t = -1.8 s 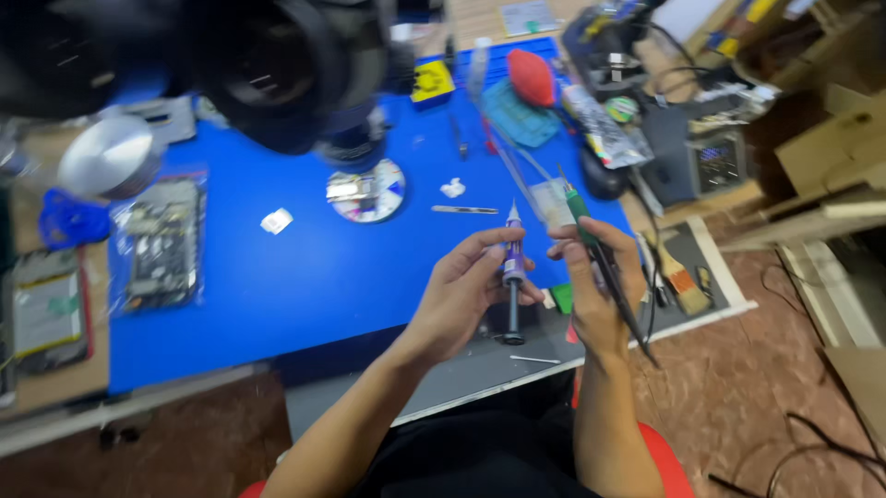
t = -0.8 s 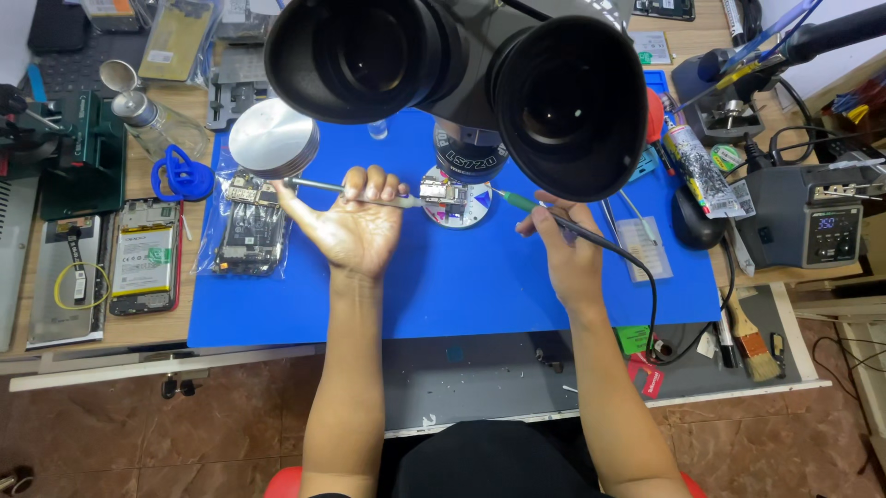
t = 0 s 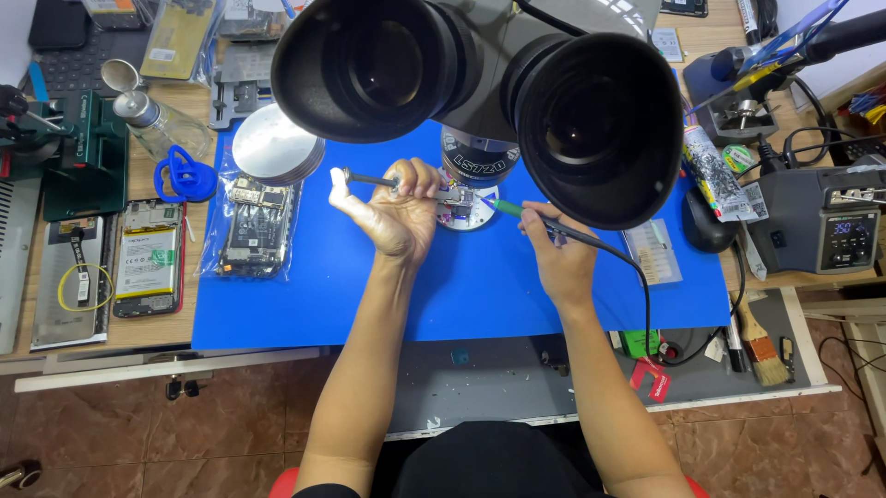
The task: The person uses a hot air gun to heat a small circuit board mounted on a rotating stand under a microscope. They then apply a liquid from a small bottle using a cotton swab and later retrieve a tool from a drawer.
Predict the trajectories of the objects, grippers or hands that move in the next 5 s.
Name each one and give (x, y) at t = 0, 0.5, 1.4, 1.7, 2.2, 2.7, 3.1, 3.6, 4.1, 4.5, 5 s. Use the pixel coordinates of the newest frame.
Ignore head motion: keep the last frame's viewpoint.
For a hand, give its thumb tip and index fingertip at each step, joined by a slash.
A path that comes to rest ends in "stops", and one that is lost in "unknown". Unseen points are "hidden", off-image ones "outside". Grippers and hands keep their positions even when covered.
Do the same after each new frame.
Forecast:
flux syringe with black plunger: (401, 187) (403, 187) (404, 188) (404, 187) (400, 188) (344, 235) (393, 261) (330, 238) (333, 223) (324, 253) (324, 253)
green-grip soldering iron: (537, 217) (532, 220) (533, 219) (533, 219) (544, 217) (571, 220) (588, 217) (576, 209) (549, 201) (548, 208) (547, 197)
left hand: (322, 184)/(399, 196) (325, 184)/(400, 197) (324, 187)/(399, 195) (328, 184)/(400, 197) (316, 187)/(394, 195) (342, 223)/(350, 206) (397, 247)/(400, 228) (346, 239)/(323, 222) (354, 220)/(343, 213) (415, 226)/(418, 222) (413, 230)/(416, 228)
right hand: (523, 208)/(520, 204) (517, 212)/(517, 207) (518, 211)/(517, 206) (519, 211)/(517, 206) (531, 206)/(528, 210) (572, 220)/(565, 210) (588, 213)/(583, 205) (569, 207)/(569, 195) (543, 196)/(542, 188) (539, 206)/(538, 196) (539, 194)/(536, 189)

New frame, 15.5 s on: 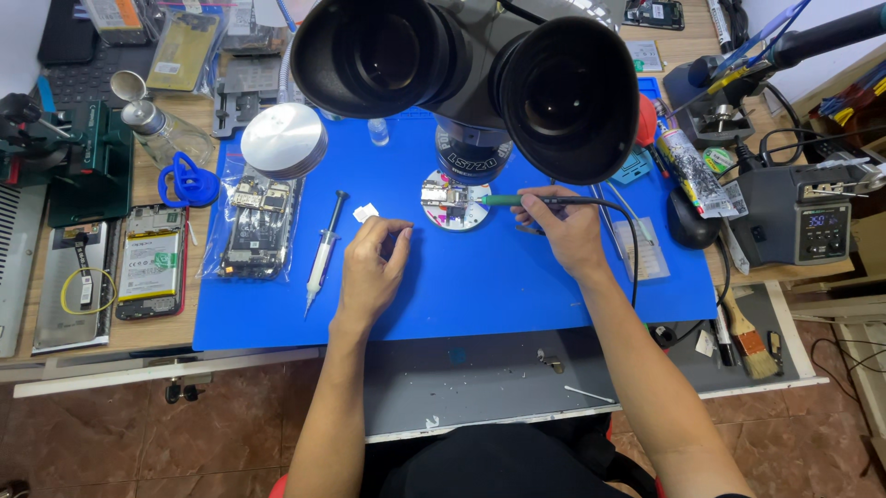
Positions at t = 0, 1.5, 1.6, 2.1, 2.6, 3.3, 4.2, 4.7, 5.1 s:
green-grip soldering iron: (527, 201) (530, 198) (531, 199) (595, 213) outside outside outside (574, 199) (560, 197)
left hand: (407, 229)/(412, 227) (407, 228)/(412, 227) (407, 230)/(412, 228) (409, 230)/(414, 228) (601, 273)/(610, 267) (732, 321)/(739, 313) (563, 274)/(572, 265) (449, 243)/(411, 205) (478, 239)/(401, 173)
right hand: (520, 196)/(516, 195) (523, 195)/(517, 192) (523, 194)/(517, 191) (598, 207)/(590, 200) outside outside outside (572, 197)/(572, 189) (555, 192)/(555, 185)

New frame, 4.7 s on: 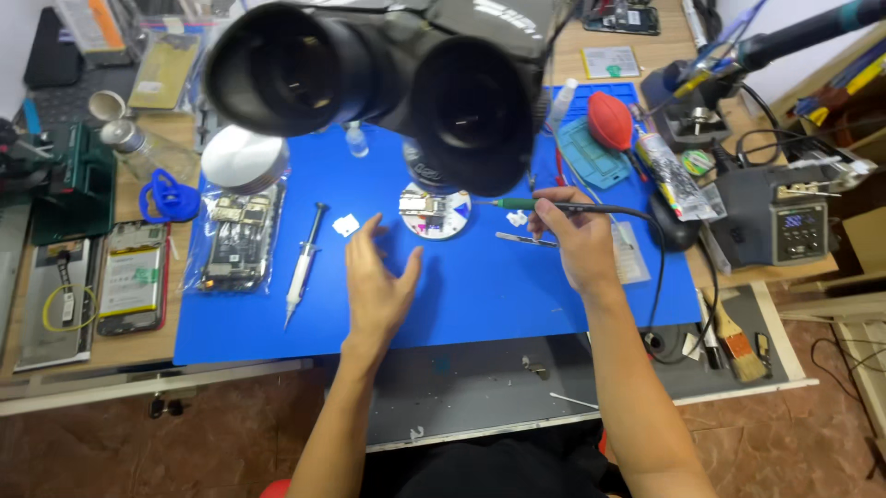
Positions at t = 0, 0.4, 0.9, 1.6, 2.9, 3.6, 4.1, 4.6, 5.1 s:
green-grip soldering iron: (541, 205) (528, 203) (510, 216) (503, 228) (495, 230) stops
left hand: (419, 250)/(379, 213) (450, 246)/(370, 182) (447, 249)/(379, 179) (441, 247)/(381, 178) (397, 241)/(373, 199) stops
right hand: (539, 202)/(540, 194) (524, 198)/(524, 191) (502, 217)/(504, 205) (493, 221)/(495, 216) (480, 227)/(487, 218) stops

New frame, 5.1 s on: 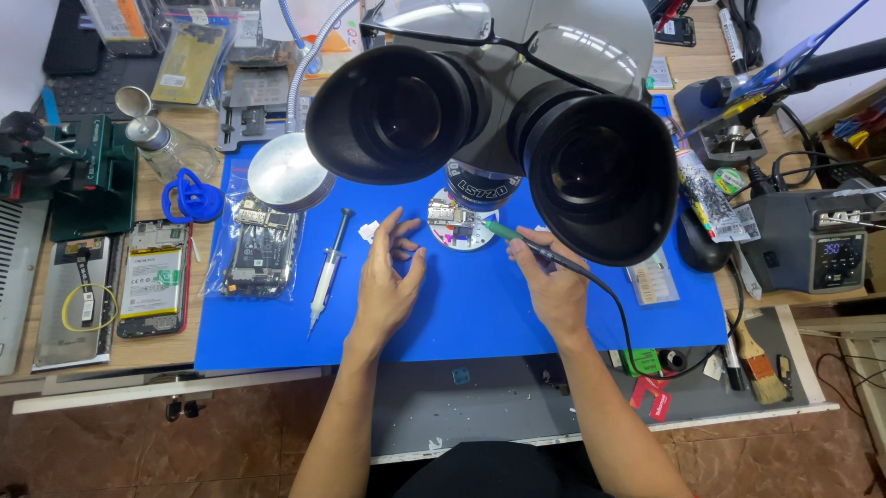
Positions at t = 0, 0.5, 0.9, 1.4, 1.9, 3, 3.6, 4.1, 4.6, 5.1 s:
green-grip soldering iron: (527, 243) (529, 244) (530, 245) (529, 245) (528, 246) (535, 239) (534, 196) (520, 194) stops
right hand: (512, 239)/(516, 229) (511, 239)/(515, 230) (514, 240)/(518, 230) (514, 240)/(518, 230) (511, 242)/(515, 231) (524, 237)/(524, 225) (542, 181)/(533, 185) (527, 182)/(513, 207) (518, 186)/(504, 214) (519, 185)/(510, 204)

